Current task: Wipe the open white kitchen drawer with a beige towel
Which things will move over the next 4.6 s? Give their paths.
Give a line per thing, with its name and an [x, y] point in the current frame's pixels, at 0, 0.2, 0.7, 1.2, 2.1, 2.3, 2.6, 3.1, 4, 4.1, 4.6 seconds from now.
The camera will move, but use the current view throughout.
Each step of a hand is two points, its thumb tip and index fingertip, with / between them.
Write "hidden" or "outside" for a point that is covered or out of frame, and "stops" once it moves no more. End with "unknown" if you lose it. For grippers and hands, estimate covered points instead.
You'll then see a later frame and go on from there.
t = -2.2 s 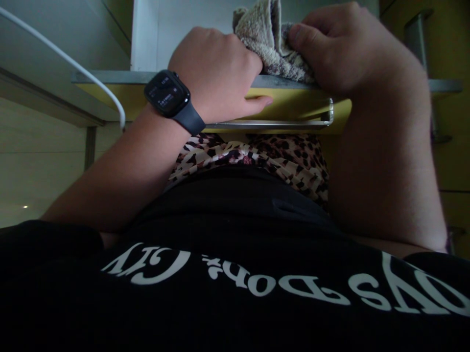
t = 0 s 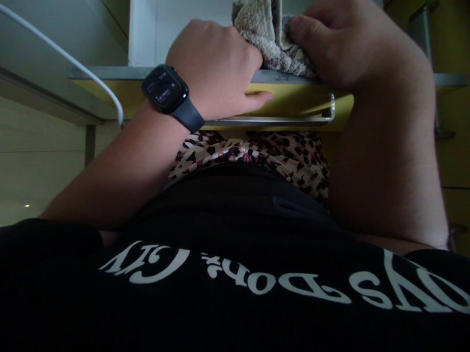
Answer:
right hand: [293, 25]/[293, 60] [291, 26]/[308, 55] [292, 22]/[314, 51] stops

